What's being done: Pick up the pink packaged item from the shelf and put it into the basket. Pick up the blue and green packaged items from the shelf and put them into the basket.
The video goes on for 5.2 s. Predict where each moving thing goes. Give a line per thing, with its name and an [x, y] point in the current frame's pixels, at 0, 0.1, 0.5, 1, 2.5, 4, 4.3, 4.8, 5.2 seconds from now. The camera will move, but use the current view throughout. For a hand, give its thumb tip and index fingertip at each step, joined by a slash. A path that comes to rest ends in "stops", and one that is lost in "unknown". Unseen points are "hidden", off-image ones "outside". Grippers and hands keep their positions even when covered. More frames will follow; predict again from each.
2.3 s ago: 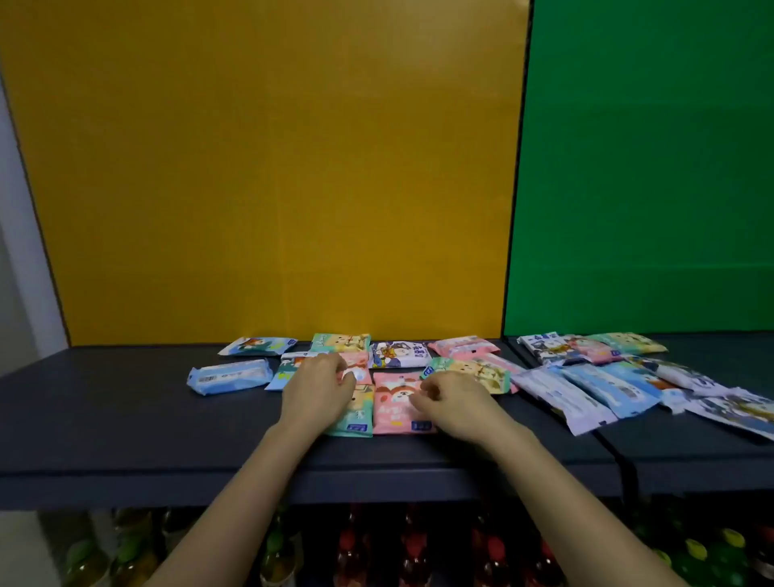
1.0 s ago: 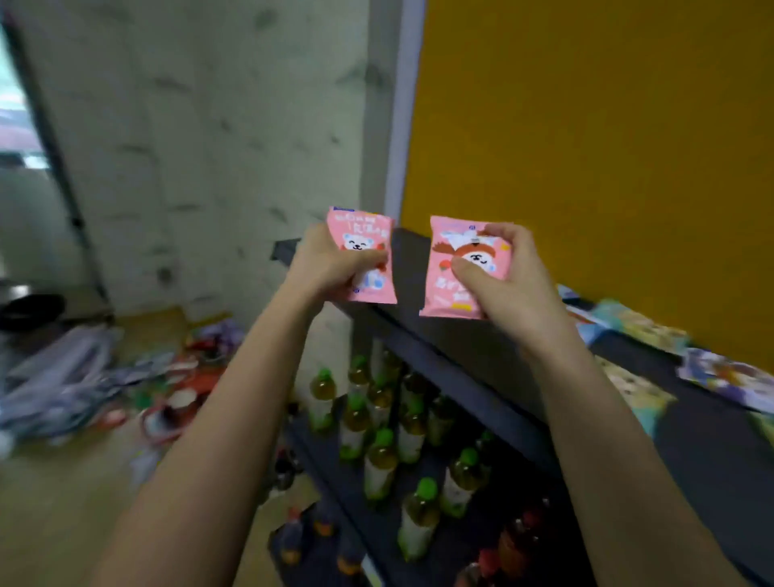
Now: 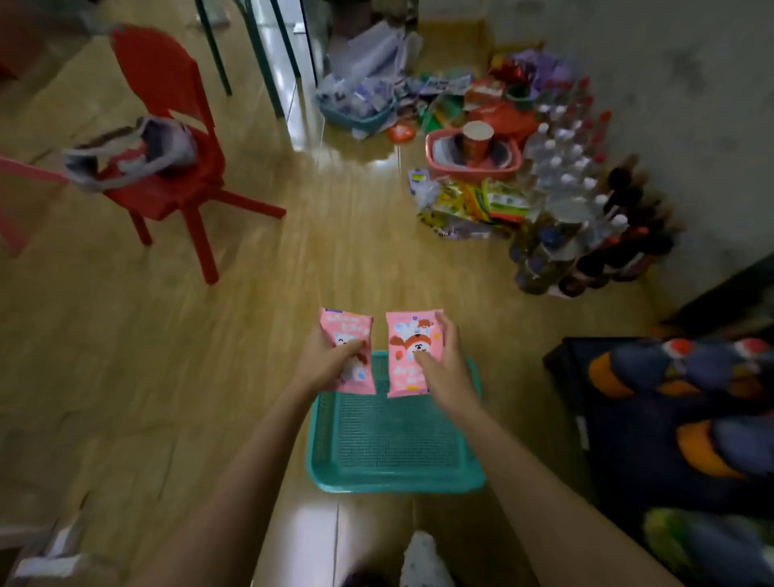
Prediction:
pink packet with white bear: [348, 351] [351, 372] [357, 396] [359, 400] [359, 400] [359, 400] [359, 400] [359, 400] hidden
pink packet with red-hooded bear: [415, 352] [403, 371] [387, 392] [386, 396] [386, 396] [386, 396] [386, 396] [386, 396] hidden
blue packet with fox picture: hidden hidden hidden hidden hidden hidden hidden [320, 347] [350, 392]
green and yellow hamster packet: hidden hidden hidden hidden hidden hidden hidden [407, 335] [384, 397]
left hand: [361, 345]/[359, 337] [363, 368]/[358, 362] [364, 392]/[349, 386] [349, 369]/[347, 359] unknown
right hand: [420, 354]/[432, 310] [405, 375]/[423, 339] [388, 394]/[398, 384] [411, 374]/[412, 362] unknown

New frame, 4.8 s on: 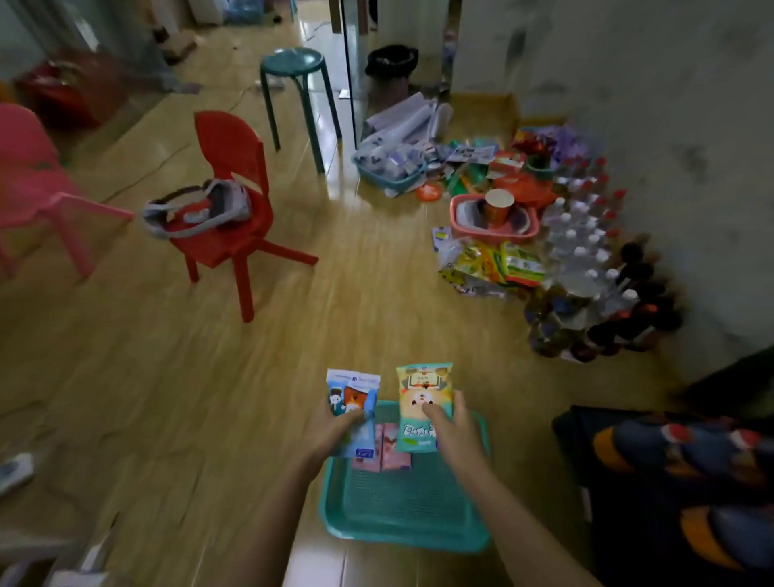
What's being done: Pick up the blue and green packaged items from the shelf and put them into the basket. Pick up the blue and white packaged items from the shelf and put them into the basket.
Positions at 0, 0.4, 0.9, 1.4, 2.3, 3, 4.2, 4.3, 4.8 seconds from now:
blue packet with fox picture: [352, 413] [366, 440] stops
green and yellow hamster packet: [424, 407] [396, 448] stops
left hand: [370, 414]/[363, 404] [367, 438]/[367, 438] [361, 429]/[363, 427] [572, 114]/[548, 137] unknown
right hand: [423, 406]/[427, 398] [402, 446]/[401, 440] [412, 442]/[412, 430] [650, 158]/[619, 147] unknown

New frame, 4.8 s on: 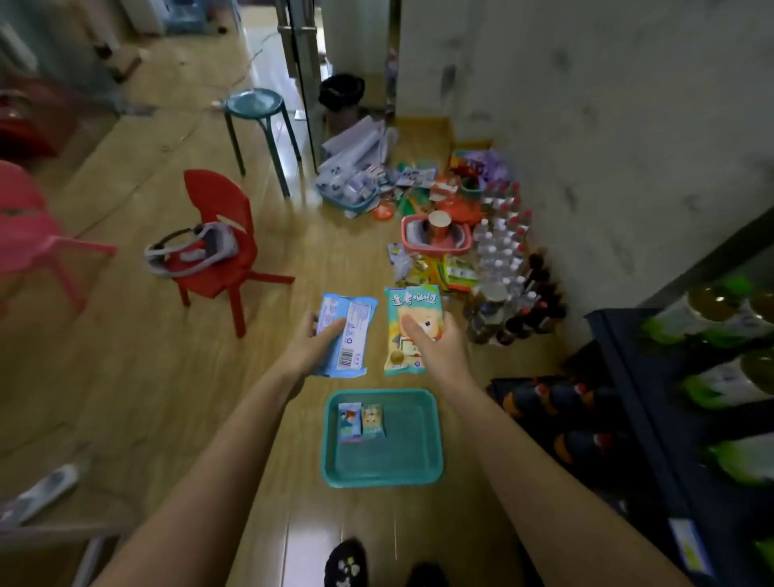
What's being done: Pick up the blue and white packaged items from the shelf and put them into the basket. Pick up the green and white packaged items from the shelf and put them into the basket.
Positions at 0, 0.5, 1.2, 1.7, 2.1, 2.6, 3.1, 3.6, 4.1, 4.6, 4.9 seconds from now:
light blue packet with barcode: [345, 335] [340, 398] [349, 417] stops
green packet with bear picture: [414, 328] [373, 396] [369, 419] [377, 419] stops
left hand: [342, 316]/[334, 324] [334, 391]/[334, 394] [342, 413]/[339, 412] [383, 316]/[376, 319] [630, 123]/[596, 132] unknown
right hand: [401, 320]/[412, 319] [368, 391]/[375, 390] [373, 417]/[379, 415] [428, 331]/[424, 329] outside/[759, 124] unknown

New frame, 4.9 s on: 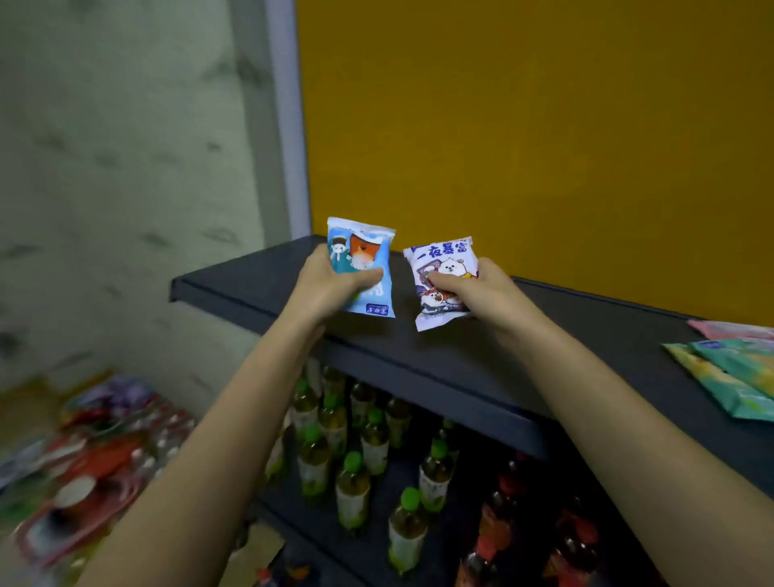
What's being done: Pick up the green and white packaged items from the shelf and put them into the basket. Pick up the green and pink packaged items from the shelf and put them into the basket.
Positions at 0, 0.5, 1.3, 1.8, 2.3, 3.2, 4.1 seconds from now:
blue packet with fox picture: [360, 266] outside outside outside outside stops
white cartoon packet with purple lettering: [443, 282] outside outside outside outside stops
green packet with bear picture: [744, 362] [744, 362] [744, 362] [744, 362] [744, 362] [744, 362] outside
left hand: [382, 273]/[366, 257] outside outside outside outside [614, 549]/[600, 529] outside/[697, 343]
right hand: [429, 277]/[432, 276] outside outside outside outside outside outside

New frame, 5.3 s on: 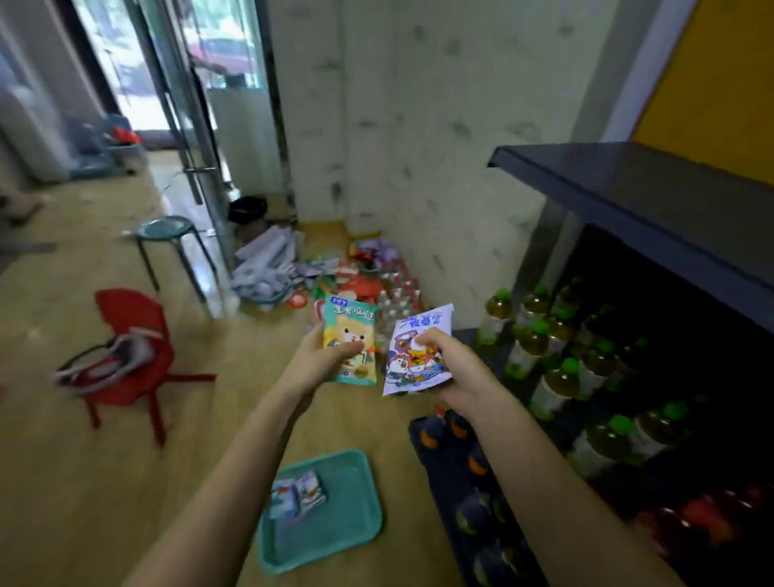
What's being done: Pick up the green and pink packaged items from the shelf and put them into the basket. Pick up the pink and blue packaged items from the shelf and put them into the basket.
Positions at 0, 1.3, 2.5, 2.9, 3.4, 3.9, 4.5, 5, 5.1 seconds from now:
green packet with bear picture: [350, 340] [278, 492] hidden hidden hidden hidden hidden [278, 497] [278, 497]
white cartoon packet with purple lettering: [418, 351] [305, 487] hidden hidden hidden hidden hidden [306, 487] [306, 487]
green and yellow hamster packet: outside outside outside outside outside outside outside [395, 304] [323, 316]
pink packet with barcode: outside outside outside outside outside outside outside [550, 315] [453, 317]
left hand: [360, 349]/[359, 336] [283, 493]/[272, 497] [436, 194]/[435, 192] outside outside outside outside [419, 312]/[404, 294] [344, 323]/[329, 304]
right hand: [414, 344]/[402, 340] [300, 481]/[309, 481] [458, 198]/[463, 191] outside unknown

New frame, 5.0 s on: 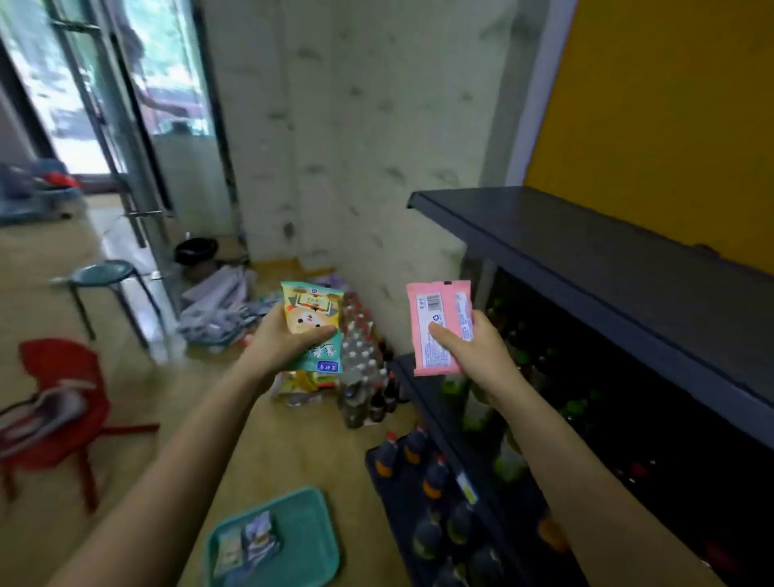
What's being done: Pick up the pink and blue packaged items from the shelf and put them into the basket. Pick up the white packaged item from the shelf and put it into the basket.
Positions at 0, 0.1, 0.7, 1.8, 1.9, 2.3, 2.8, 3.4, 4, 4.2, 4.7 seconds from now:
green and yellow hamster packet: [313, 327] [251, 343] [197, 481] [216, 518] [216, 518] hidden hidden hidden hidden hidden hidden
pink packet with barcode: [440, 327] [369, 336] [249, 465] [243, 511] [243, 511] [243, 511] hidden hidden hidden hidden hidden
left hand: [333, 332]/[321, 318] [271, 347]/[258, 332] [201, 477]/[198, 471] [220, 492]/[219, 493] [223, 453]/[223, 455] [286, 273]/[282, 274] [583, 250]/[577, 249] outside outside outside outside
right hand: [429, 324]/[441, 318] [356, 338]/[369, 329] [238, 466]/[246, 455] [266, 481]/[268, 471] [277, 449]/[278, 439] [366, 279]/[372, 267] outside unknown

